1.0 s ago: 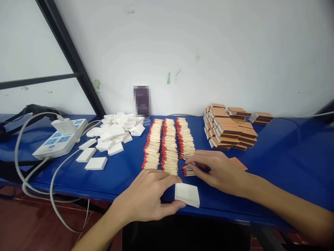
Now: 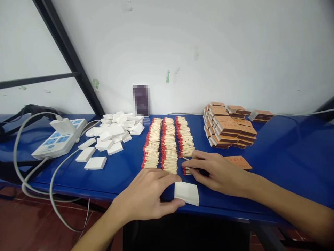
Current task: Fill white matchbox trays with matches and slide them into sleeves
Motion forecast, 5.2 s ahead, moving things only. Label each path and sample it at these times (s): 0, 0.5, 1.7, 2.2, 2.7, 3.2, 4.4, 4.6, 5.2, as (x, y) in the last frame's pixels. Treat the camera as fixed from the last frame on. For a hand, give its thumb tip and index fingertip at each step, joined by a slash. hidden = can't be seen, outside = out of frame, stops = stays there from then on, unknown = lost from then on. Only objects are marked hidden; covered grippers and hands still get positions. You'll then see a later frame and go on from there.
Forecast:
right hand: (191, 170)/(184, 171) (193, 164)/(191, 168) (189, 155)/(190, 163) (190, 157)/(190, 163) (190, 161)/(194, 167) (191, 172)/(195, 171) (189, 166)/(188, 171) (191, 167)/(191, 171) (191, 168)/(197, 173)

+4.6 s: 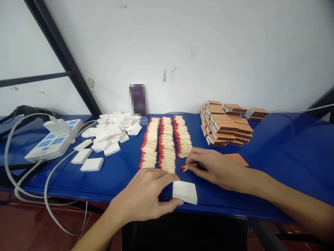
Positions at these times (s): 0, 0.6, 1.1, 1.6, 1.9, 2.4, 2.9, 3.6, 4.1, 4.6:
white matchbox tray: (185, 192) (185, 192) (184, 191) (182, 192) (183, 189) (182, 184) (181, 183) (181, 178) (183, 184) (184, 184)
bunch of red-tipped matches: (188, 167) (189, 166) (189, 169) (182, 193) (183, 190) (182, 187) (182, 187) (184, 184) (183, 189) (183, 189)
single red-tipped match: hidden hidden hidden (187, 168) (187, 169) (187, 166) (187, 156) hidden hidden hidden
left hand: (179, 201)/(179, 181) (179, 202)/(178, 183) (179, 202)/(176, 183) (181, 205)/(173, 186) (179, 198)/(177, 180) (181, 193)/(177, 175) (177, 191)/(181, 183) (174, 186)/(186, 178) (179, 192)/(179, 186) (178, 192)/(178, 186)
right hand: (188, 166)/(189, 170) (189, 167)/(195, 172) (188, 172)/(193, 176) (183, 196)/(180, 199) (189, 167)/(188, 170) (189, 166)/(193, 172) (191, 156)/(192, 161) (190, 158)/(190, 160) (188, 158)/(188, 162) (189, 161)/(189, 165)

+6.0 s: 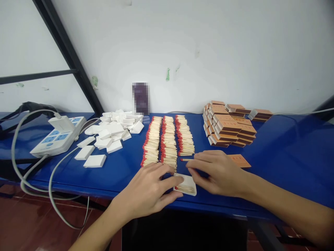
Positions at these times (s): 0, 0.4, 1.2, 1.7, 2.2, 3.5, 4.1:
left hand: (182, 194)/(183, 183) (182, 200)/(182, 183) stops
right hand: (191, 170)/(189, 174) (190, 159)/(184, 159) (191, 157)/(186, 159) (192, 157)/(188, 163) (191, 157)/(190, 165) (192, 158)/(188, 159) (191, 156)/(190, 160)

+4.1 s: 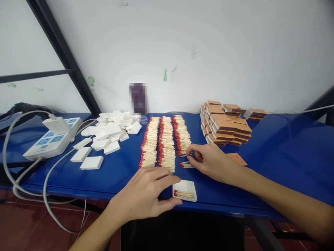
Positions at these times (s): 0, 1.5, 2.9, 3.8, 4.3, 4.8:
right hand: (189, 156)/(188, 159) (188, 161)/(188, 165) (187, 156)/(185, 160) (187, 159)/(188, 165) (189, 155)/(180, 156) (189, 155)/(180, 156)

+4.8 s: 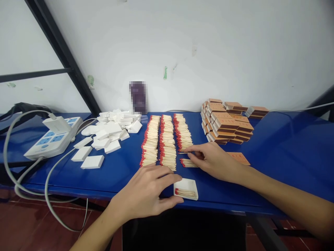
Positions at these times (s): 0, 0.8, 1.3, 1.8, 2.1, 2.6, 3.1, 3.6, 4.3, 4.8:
right hand: (189, 154)/(181, 154) (189, 156)/(179, 155) (193, 155)/(181, 157) (191, 157)/(186, 161) (188, 159)/(189, 162) (188, 161)/(188, 159) (187, 160)/(189, 159) (187, 160)/(188, 160) (186, 159)/(189, 160) (188, 155)/(190, 160)

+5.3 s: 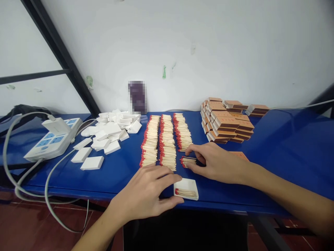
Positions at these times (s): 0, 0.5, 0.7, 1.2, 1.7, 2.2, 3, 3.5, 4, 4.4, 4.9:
white matchbox tray: (186, 189) (186, 188) (186, 188) (186, 188) (186, 188) (183, 182) (182, 182) (184, 184) (186, 186) stops
bunch of red-tipped matches: (185, 193) (185, 193) (185, 193) (185, 193) (185, 193) (183, 186) hidden hidden hidden hidden hidden
bunch of red-tipped matches: (188, 162) (188, 160) (188, 160) (187, 161) (187, 161) (187, 159) (181, 183) (184, 185) (186, 187) stops
left hand: (182, 199)/(181, 181) (183, 199)/(183, 181) (183, 198)/(183, 180) (182, 198)/(182, 181) (182, 198)/(181, 181) (180, 191)/(179, 173) (180, 192)/(181, 170) (182, 194)/(179, 182) (181, 194)/(181, 182) (183, 198)/(179, 185) (183, 197)/(180, 184)
right hand: (188, 162)/(188, 160) (189, 162)/(191, 162) (188, 161)/(190, 162) (189, 161)/(190, 164) (187, 160)/(190, 165) (188, 159)/(193, 164) (182, 181)/(189, 189) (194, 161)/(193, 162) (188, 163)/(193, 167) (191, 169)/(196, 169) (193, 168)/(198, 171)

